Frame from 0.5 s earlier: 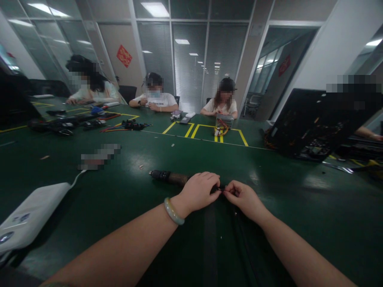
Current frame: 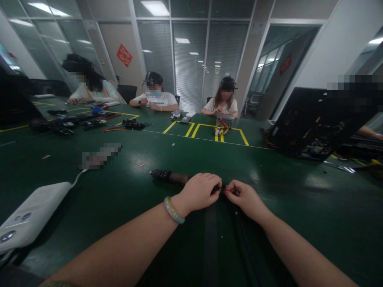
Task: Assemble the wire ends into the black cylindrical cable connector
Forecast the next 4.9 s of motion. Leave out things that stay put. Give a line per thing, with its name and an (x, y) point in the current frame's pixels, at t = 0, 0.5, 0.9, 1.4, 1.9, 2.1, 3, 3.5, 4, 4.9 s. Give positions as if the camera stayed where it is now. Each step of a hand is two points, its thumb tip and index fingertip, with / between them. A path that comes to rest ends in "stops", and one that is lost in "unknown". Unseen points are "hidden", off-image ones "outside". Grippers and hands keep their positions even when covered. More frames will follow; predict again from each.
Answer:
black cable with wire ends: (239, 226) (239, 226) (238, 226) (238, 227) (238, 226) (238, 226) (239, 227) (239, 230) (241, 230) (242, 237)

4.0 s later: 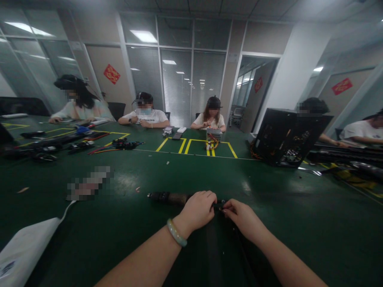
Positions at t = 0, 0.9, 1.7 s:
black cylindrical connector body: (182, 199) (181, 200) (195, 193)
black cable with wire ends: (239, 242) (241, 250) (242, 245)
left hand: (212, 207)/(216, 205) (216, 206)/(217, 203) (218, 208)/(224, 199)
right hand: (225, 210)/(223, 211) (220, 205)/(219, 206) (237, 194)/(237, 196)

